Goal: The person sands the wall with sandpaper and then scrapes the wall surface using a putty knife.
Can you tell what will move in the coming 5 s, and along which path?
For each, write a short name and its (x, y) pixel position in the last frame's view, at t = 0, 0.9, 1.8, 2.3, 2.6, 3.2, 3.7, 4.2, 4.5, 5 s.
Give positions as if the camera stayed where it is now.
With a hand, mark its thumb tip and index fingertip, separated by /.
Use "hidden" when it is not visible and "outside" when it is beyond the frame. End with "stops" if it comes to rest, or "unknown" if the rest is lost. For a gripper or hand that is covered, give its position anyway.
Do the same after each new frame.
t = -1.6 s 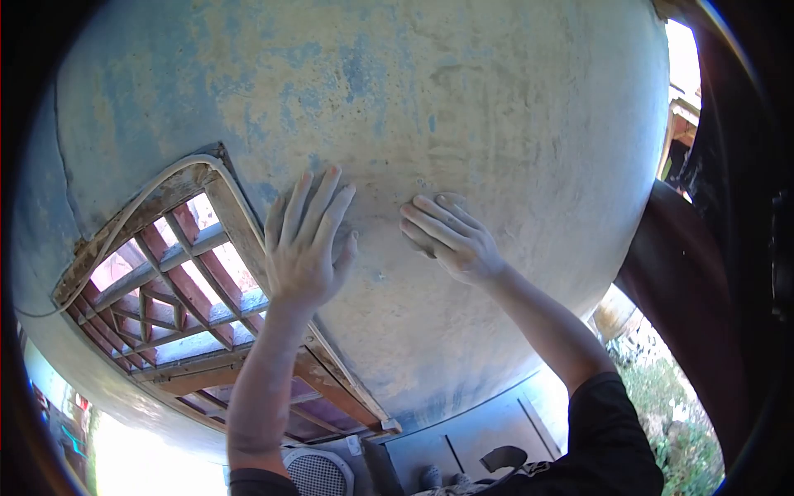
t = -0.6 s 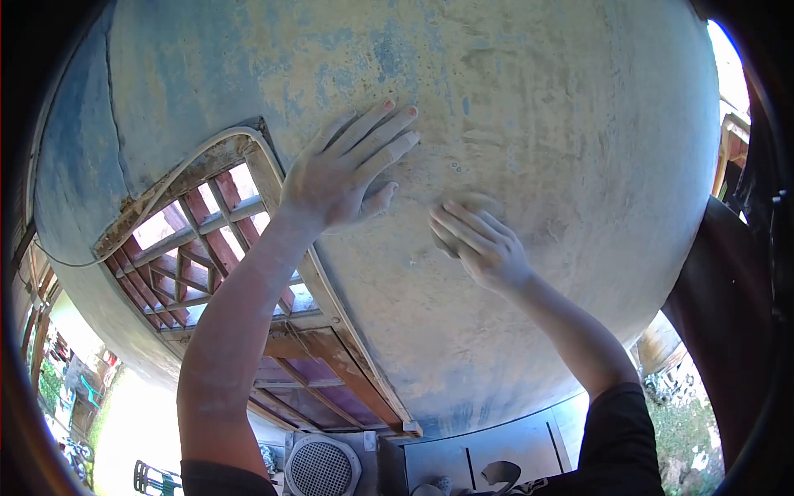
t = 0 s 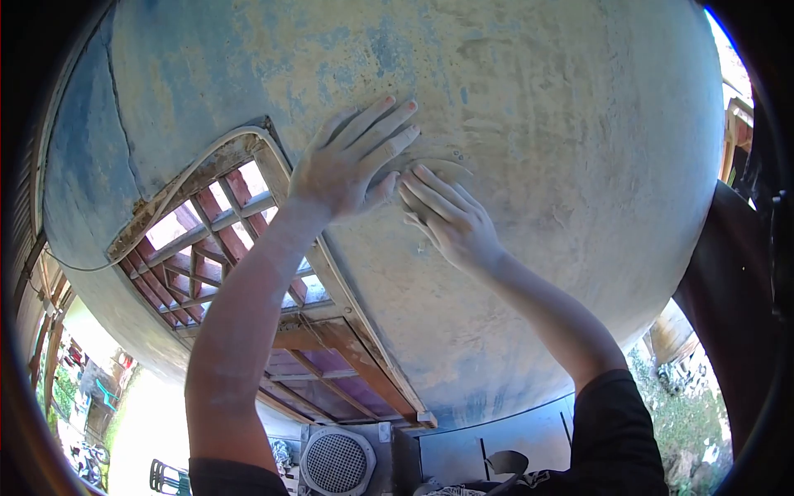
folded gray sandpaper: (434, 190) (474, 216) (478, 219) (465, 218) (444, 195) (467, 220) (496, 225) (492, 209) (515, 185) (493, 176)
left hand: (387, 171)/(414, 130) (368, 145)/(401, 106) (362, 147)/(381, 106) (372, 150)/(382, 100) (373, 155)/(385, 102) (374, 164)/(385, 110) (346, 186)/(334, 140) (345, 209)/(334, 170) (349, 213)/(336, 173) (351, 215)/(337, 176)
right hand: (416, 223)/(411, 195) (454, 235)/(451, 214) (458, 236)/(456, 217) (446, 234)/(440, 217) (429, 220)/(419, 200) (447, 236)/(442, 214) (479, 248)/(472, 227) (471, 222)/(470, 196) (493, 195)/(499, 171) (458, 193)/(463, 166)

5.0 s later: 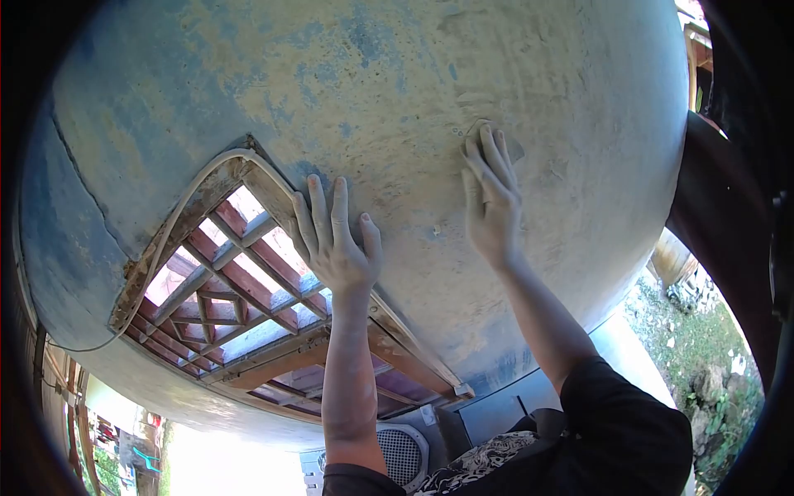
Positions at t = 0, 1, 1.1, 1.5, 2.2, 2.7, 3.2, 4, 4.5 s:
folded gray sandpaper: (494, 146) (445, 204) (461, 203) (469, 168) (514, 148) (516, 146) (509, 151) (451, 202) (450, 208)
left hand: (360, 215)/(338, 180) (363, 220)/(340, 184) (362, 220)/(342, 184) (363, 225)/(343, 189) (365, 230)/(345, 197) (357, 243)/(341, 214) (370, 249)/(344, 221) (384, 251)/(354, 223) (385, 251)/(357, 225)
right hand: (463, 170)/(462, 143) (438, 224)/(437, 220) (442, 236)/(439, 228) (460, 175)/(457, 155) (498, 171)/(492, 150) (496, 166)/(490, 144) (489, 170)/(481, 150) (442, 229)/(427, 211) (434, 239)/(422, 220)

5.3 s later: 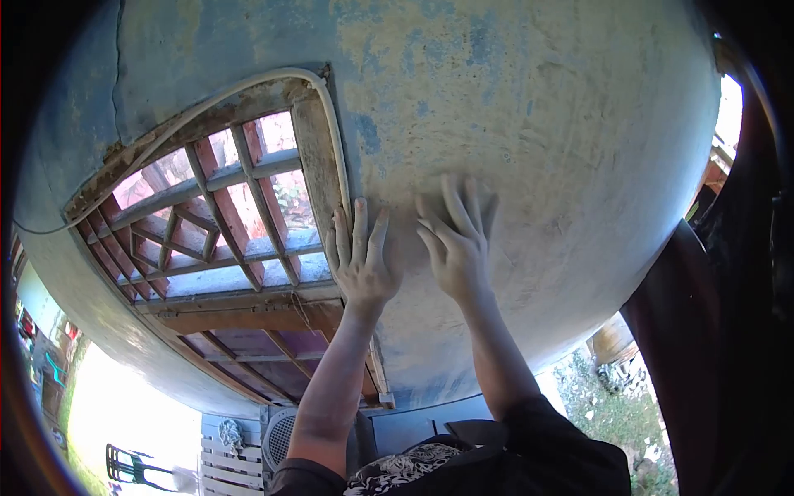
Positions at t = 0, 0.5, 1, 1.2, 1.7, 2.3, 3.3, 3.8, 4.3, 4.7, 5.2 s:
folded gray sandpaper: (462, 206) (477, 232) (464, 210) (466, 215) (470, 227) (453, 209) (451, 203) (459, 206) (446, 204) (478, 197) (546, 244)
left hand: (388, 241)/(375, 208) (389, 241)/(379, 208) (389, 245)/(377, 212) (387, 249)/(377, 218) (388, 253)/(378, 221) (387, 253)/(379, 222) (398, 247)/(392, 211) (399, 248)/(393, 213) (399, 248)/(395, 215) (398, 258)/(397, 224) (400, 271)/(388, 238)
right hand: (423, 223)/(421, 203) (453, 249)/(451, 231) (438, 233)/(439, 213) (434, 242)/(434, 219) (444, 252)/(447, 228) (425, 237)/(427, 211) (425, 234)/(427, 210) (431, 236)/(432, 213) (413, 227)/(415, 213) (441, 209)/(447, 189) (529, 242)/(535, 225)

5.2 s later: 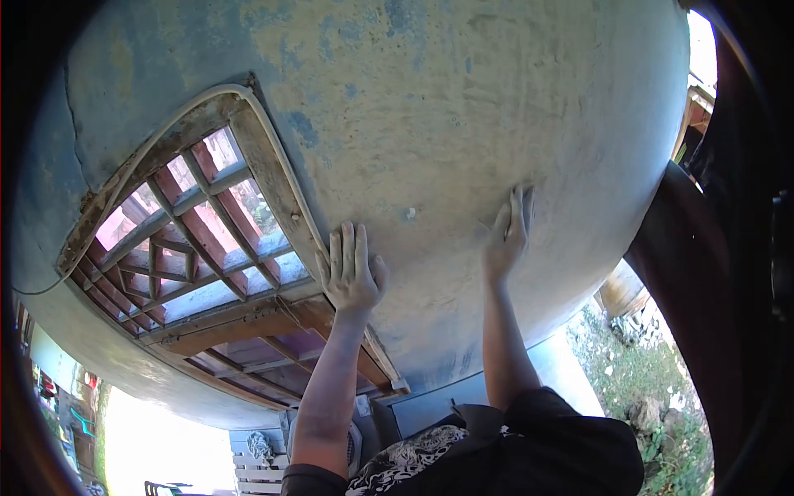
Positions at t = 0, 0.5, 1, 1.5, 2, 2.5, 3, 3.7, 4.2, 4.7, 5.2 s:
folded gray sandpaper: (521, 203) (517, 223) (513, 226) (540, 218) (543, 223) (538, 220) (539, 222) (554, 212) (540, 219) (550, 213) (543, 220)
left hand: (374, 256)/(355, 226) (382, 260)/(357, 229) (418, 261)/(414, 232) (457, 243)/(463, 227) (464, 244)/(471, 229) (479, 228)/(490, 209) (508, 192)/(517, 182) (505, 195)/(516, 181) (504, 201)/(514, 185) (495, 230)/(498, 191) (491, 241)/(494, 201)
right hand: (502, 205)/(506, 185) (494, 232)/(496, 214) (491, 237)/(498, 218) (525, 227)/(534, 210) (532, 229)/(541, 213) (521, 230)/(532, 213) (522, 227)/(531, 212) (536, 214)/(544, 202) (518, 223)/(526, 211) (528, 221)/(533, 210) (523, 233)/(528, 220)

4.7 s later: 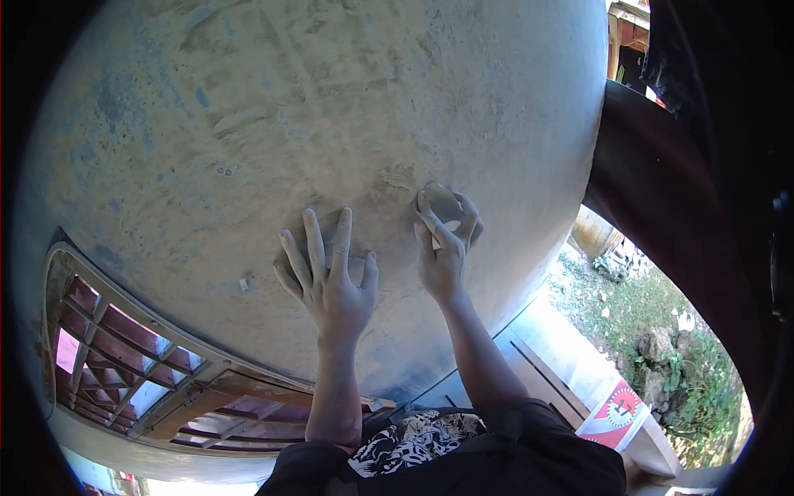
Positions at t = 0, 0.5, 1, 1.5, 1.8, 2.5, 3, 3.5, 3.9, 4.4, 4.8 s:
folded gray sandpaper: (442, 207) (438, 216) (428, 225) (434, 225) (447, 209) (449, 212) (469, 209) (454, 216) (450, 223) (470, 208) (448, 216)
right hand: (415, 227)/(417, 211) (416, 242)/(415, 224) (408, 251)/(407, 236) (410, 249)/(407, 234) (422, 230)/(419, 207) (427, 228)/(423, 214) (442, 223)/(442, 204) (427, 237)/(422, 218) (430, 241)/(429, 228) (442, 218)/(442, 199) (423, 237)/(421, 222)

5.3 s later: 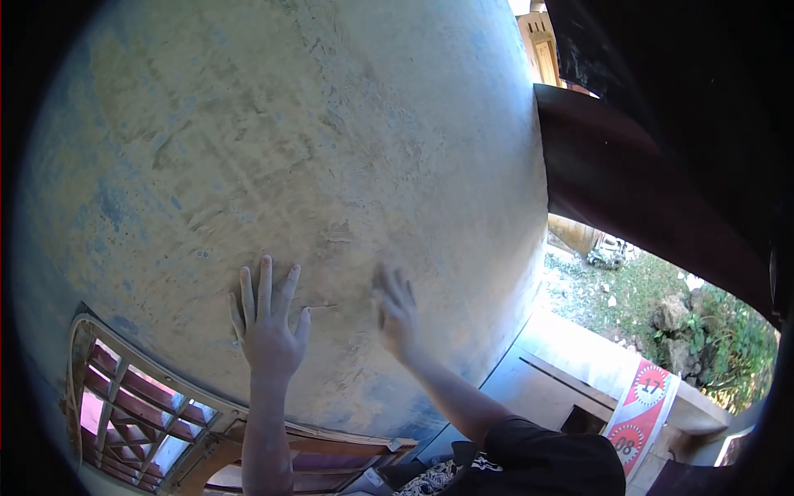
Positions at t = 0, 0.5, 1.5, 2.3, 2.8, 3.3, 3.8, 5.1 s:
folded gray sandpaper: (390, 285) (412, 276) (453, 264) (452, 263) (449, 259) (446, 258) (439, 264) (436, 264)
left hand: (303, 311)/(294, 267) (340, 292)/(353, 257) (391, 276)/(400, 255) (397, 274)/(399, 257) (398, 275)/(400, 258) (399, 276)/(402, 261) (391, 285)/(396, 268) (403, 294)/(398, 265)
right hand: (374, 302)/(370, 279) (400, 286)/(406, 264) (448, 264)/(455, 254) (448, 263)/(451, 268) (452, 248)/(440, 267) (451, 250)/(439, 268) (443, 252)/(436, 269) (441, 252)/(431, 267)

